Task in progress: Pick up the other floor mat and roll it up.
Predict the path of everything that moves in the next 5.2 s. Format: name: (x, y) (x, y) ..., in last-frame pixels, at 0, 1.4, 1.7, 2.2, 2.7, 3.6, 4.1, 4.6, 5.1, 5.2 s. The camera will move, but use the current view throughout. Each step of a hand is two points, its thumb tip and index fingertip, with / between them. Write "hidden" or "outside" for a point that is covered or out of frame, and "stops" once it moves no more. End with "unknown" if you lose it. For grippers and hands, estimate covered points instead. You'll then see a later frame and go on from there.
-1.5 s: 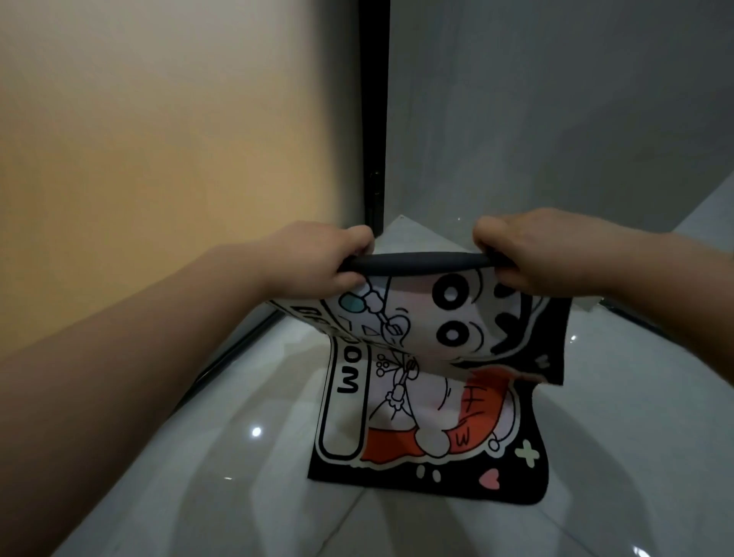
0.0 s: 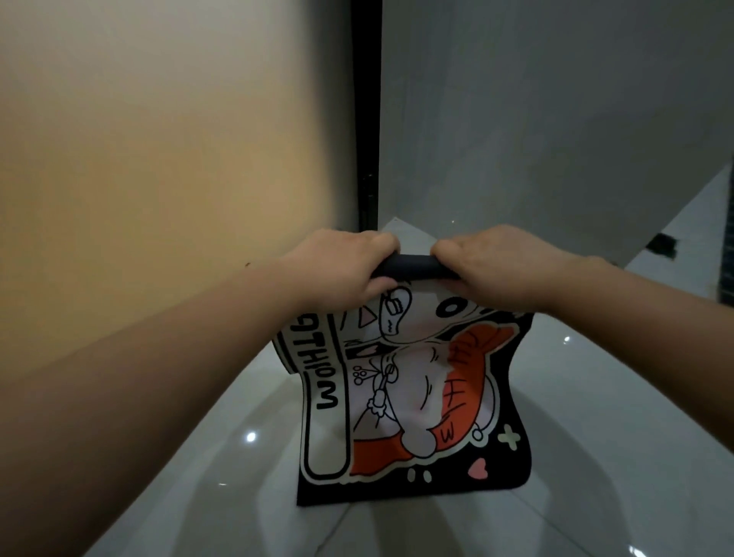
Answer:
cartoon-print floor mat with dark backing: (411, 362) (408, 356) (420, 346) (415, 331) (400, 327) (397, 313) (393, 296) (394, 299) (402, 298) (397, 305)
left hand: (398, 276)/(392, 255) (423, 295)/(419, 265) (387, 303)/(400, 290) (407, 304)/(404, 268) (385, 291)/(390, 275) (368, 302)/(377, 282) (375, 317)/(381, 285) (377, 297)/(382, 265) (388, 323)/(383, 301) (383, 307)/(383, 282)
right hand: (435, 272)/(440, 261) (433, 296)/(426, 282) (434, 291)/(432, 276) (429, 287)/(429, 278) (428, 322)/(422, 296) (423, 329)/(404, 287) (418, 288)/(410, 272) (420, 327)/(417, 302) (426, 299)/(413, 275) (425, 321)/(406, 280)

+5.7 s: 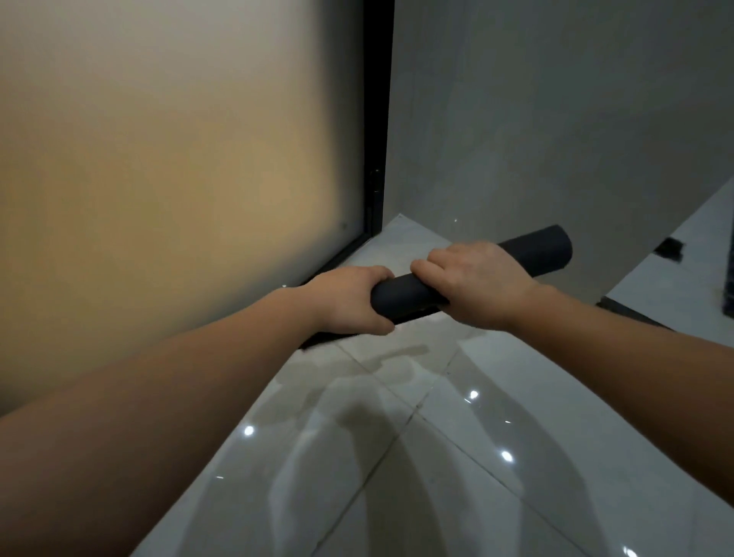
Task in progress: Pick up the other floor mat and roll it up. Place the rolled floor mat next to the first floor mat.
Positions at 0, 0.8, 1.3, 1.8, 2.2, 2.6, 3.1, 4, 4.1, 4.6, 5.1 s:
cartoon-print floor mat with dark backing: (413, 294) (416, 290) (413, 294) (443, 285) (444, 322) (444, 318) (351, 323) outside outside outside hidden
left hand: (396, 324)/(396, 290) (394, 322)/(395, 287) (388, 314)/(391, 278) (435, 337)/(426, 308) (463, 373)/(443, 340) (454, 366)/(439, 339) (311, 378)/(309, 354) outside outside outside outside
right hand: (436, 293)/(426, 274) (434, 291)/(428, 270) (450, 303)/(441, 286) (447, 261)/(451, 240) (416, 240)/(412, 251) (416, 224)/(420, 240) (417, 313)/(396, 293) outside outside outside unknown

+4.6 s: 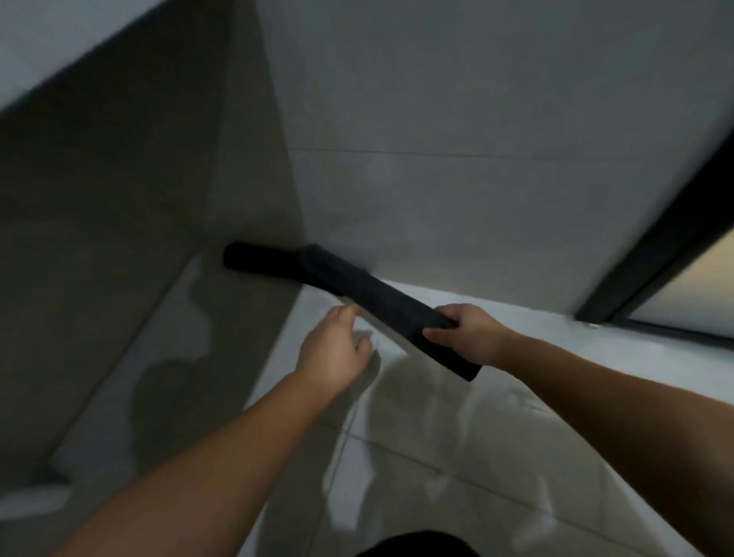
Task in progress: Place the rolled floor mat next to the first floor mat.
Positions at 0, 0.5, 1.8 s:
cartoon-print floor mat with dark backing: (388, 308) (303, 290) (297, 290)
left hand: (369, 335)/(360, 310) (353, 292)/(345, 306) (323, 289)/(322, 302)
right hand: (426, 329)/(429, 332) (364, 331)/(354, 299) (352, 306)/(339, 300)

